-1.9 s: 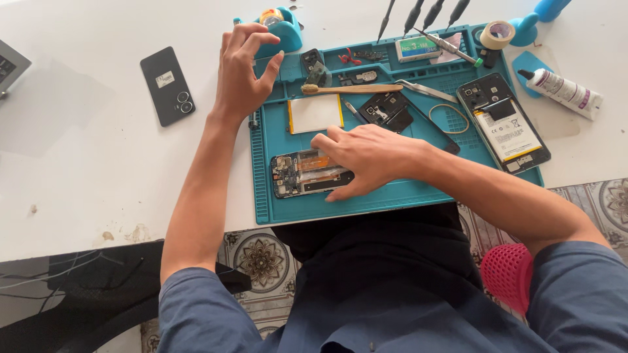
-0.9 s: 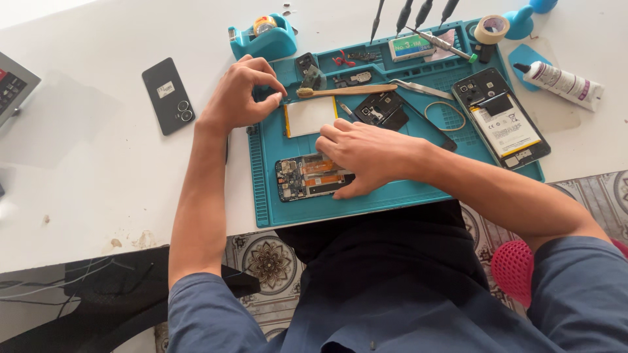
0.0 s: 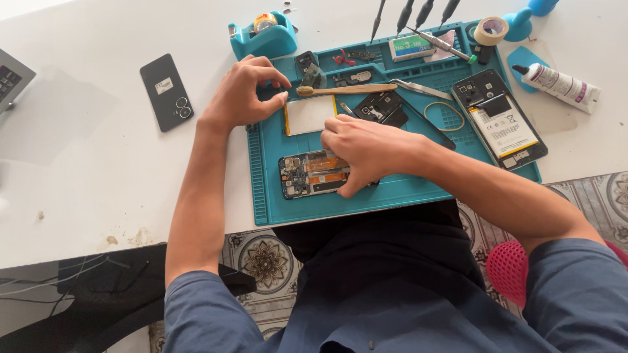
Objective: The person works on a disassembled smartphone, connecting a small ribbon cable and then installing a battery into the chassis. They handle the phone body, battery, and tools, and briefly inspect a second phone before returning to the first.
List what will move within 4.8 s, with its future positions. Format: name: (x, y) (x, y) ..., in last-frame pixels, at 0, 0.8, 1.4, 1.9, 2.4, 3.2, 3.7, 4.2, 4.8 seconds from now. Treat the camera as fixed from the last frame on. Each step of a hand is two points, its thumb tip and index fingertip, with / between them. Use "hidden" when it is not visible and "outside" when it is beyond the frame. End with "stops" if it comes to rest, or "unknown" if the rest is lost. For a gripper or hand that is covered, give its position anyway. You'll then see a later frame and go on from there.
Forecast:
opened smartphone chassis: (326, 173) (327, 176) (325, 177) (322, 177) (321, 180) (315, 148) (322, 125) (315, 121) (312, 105)
left hand: (286, 96)/(290, 88) (288, 95)/(289, 86) (286, 94)/(287, 86) (280, 86)/(288, 83) (278, 86)/(286, 84) (290, 77)/(294, 81) (302, 114)/(304, 109) (296, 87)/(308, 94) (276, 71)/(311, 79)
right hand: (344, 191)/(336, 149) (343, 201)/(341, 151) (342, 200)/(339, 156) (335, 198)/(334, 150) (336, 199)/(332, 151) (338, 172)/(330, 128) (336, 149)/(327, 100) (328, 148)/(310, 85) (324, 135)/(316, 73)

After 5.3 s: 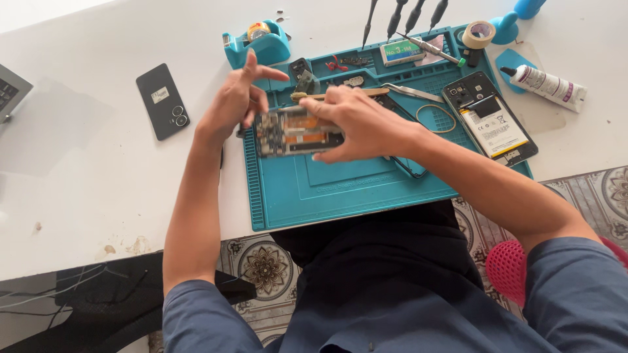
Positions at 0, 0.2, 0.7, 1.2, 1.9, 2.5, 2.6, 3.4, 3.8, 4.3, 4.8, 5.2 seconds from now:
opened smartphone chassis: (309, 129) (309, 164) (313, 172) (314, 174) (317, 172) (312, 174) (312, 176) stops
black screwdriver with blue cap: hidden hidden hidden hidden (166, 200) (208, 112) (221, 101) (237, 107) (231, 111) (230, 99) stops
silver precision screwdriver: hidden hidden hidden (199, 127) (199, 127) (217, 125) (220, 124) (243, 121) stops
left hand: (253, 47)/(292, 77) (268, 51)/(280, 72) (200, 46)/(200, 67) (207, 109)/(193, 115) (168, 187)/(163, 193) (216, 107)/(204, 113) (225, 99)/(217, 112) (253, 107)/(240, 108) (247, 101)/(239, 110) (231, 78)/(232, 91) (230, 77)/(232, 86) (228, 70)/(229, 82)
right hand: (320, 162)/(306, 98) (321, 194)/(306, 134) (328, 197)/(311, 143) (327, 198)/(312, 145) (329, 197)/(315, 144) (324, 200)/(309, 148) (322, 202)/(308, 149) (330, 205)/(314, 151) (330, 206)/(313, 153) (329, 207)/(316, 150) (318, 190)/(316, 148) (318, 189)/(317, 148)

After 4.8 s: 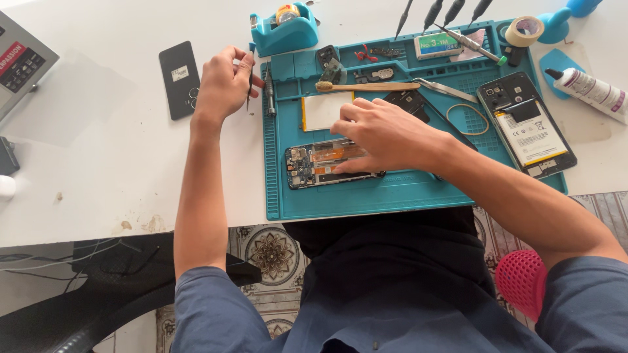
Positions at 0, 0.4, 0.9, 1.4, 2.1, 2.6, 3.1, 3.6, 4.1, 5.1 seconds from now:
silver battery with yellow edges: (327, 111) (327, 111) (327, 111) (327, 111) (327, 111) (326, 103) (321, 113) (340, 137) (342, 144) (344, 155)
black screwdriver with blue cap: (249, 76) (249, 72) (316, 90) (363, 76) (365, 68) stops
left hand: (254, 48)/(255, 59) (252, 41)/(252, 54) (307, 74)/(311, 74) (332, 94)/(328, 79) (314, 81)/(307, 83) (325, 179)/(309, 154) (336, 176)/(328, 167) (339, 175)/(311, 146) (340, 175)/(309, 128) (340, 180)/(318, 137)
right hand: (336, 174)/(337, 131) (336, 172)/(338, 131) (334, 122)/(341, 95) (375, 82)/(378, 72) (338, 130)/(336, 89) (337, 114)/(325, 97) (341, 105)/(337, 99) (356, 124)/(354, 124) (358, 132)/(350, 129) (360, 148)/(357, 141)

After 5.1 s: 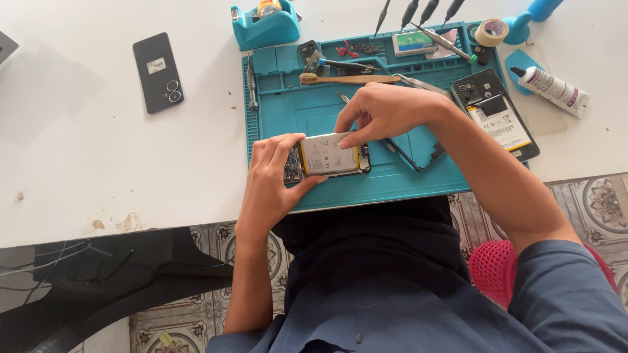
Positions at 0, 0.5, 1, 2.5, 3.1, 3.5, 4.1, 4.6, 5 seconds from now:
opened smartphone chassis: (322, 159) (325, 161) (329, 160) (335, 166) stops
silver battery with yellow edges: (329, 154) (332, 156) (338, 155) (345, 164) (346, 165) stops
left hand: (324, 179)/(301, 137) (328, 182)/(303, 139) (332, 182)/(304, 143) (335, 183)/(301, 152) (336, 182)/(298, 153) (335, 183)/(297, 153) (335, 182)/(297, 153) (336, 184)/(298, 153) (332, 186)/(304, 161)
right hand: (344, 147)/(340, 140) (348, 146)/(341, 135) (348, 165)/(337, 137) (326, 156)/(315, 148) (327, 155)/(313, 154) (326, 159)/(311, 160) (323, 156)/(317, 158) (332, 155)/(312, 156) (336, 145)/(320, 149)

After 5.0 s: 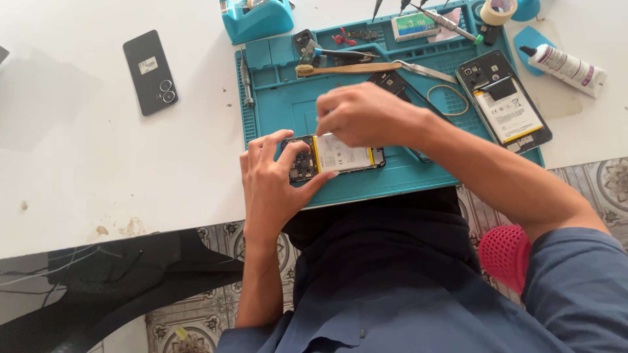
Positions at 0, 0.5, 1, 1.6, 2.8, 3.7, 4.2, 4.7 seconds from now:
opened smartphone chassis: (335, 156) (335, 153) (336, 152) (322, 159) (284, 145) (307, 151) stops
silver battery with yellow edges: (343, 153) (343, 153) (343, 153) (343, 153) hidden (320, 165) (318, 170) (319, 170)
left hand: (334, 173)/(304, 149) (341, 178)/(308, 147) (341, 178)/(309, 151) (323, 190)/(295, 166) (252, 176)/(227, 128) (282, 121)/(281, 116) (284, 117)/(284, 125) (280, 121)/(289, 118)
right hand: (337, 131)/(321, 136) (337, 123)/(323, 129) (339, 116)/(326, 124) (400, 198)/(382, 191) (319, 167)/(318, 161) (323, 179)/(330, 124) (320, 183)/(323, 133) (324, 182)/(329, 130)

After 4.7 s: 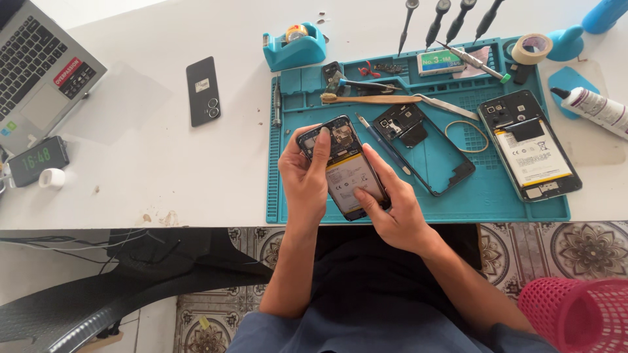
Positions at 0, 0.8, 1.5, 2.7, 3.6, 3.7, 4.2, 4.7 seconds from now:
opened smartphone chassis: (342, 168) (341, 168) (345, 151) (330, 162) (326, 158) (326, 157) (322, 162) (329, 160)
silver battery with yellow edges: (350, 180) (348, 179) (351, 163) (337, 173) (333, 164) (334, 164) (339, 170) (347, 158)
black plastic phone midframe: (423, 149) (423, 149) (423, 149) (423, 149) (420, 142) (420, 140) (332, 158) (329, 155)
left hand: (323, 135)/(330, 133) (324, 135)/(332, 135) (339, 156)/(350, 148) (324, 161)/(342, 134) (292, 150)/(324, 125) (286, 153)/(325, 125) (282, 163)/(333, 129) (284, 172)/(342, 134)
right hand: (356, 193)/(366, 146) (352, 194)/(359, 146) (365, 176)/(371, 136) (359, 180)/(353, 162) (404, 160)/(412, 156) (404, 157)/(413, 154) (351, 175)/(350, 164) (337, 183)/(337, 169)

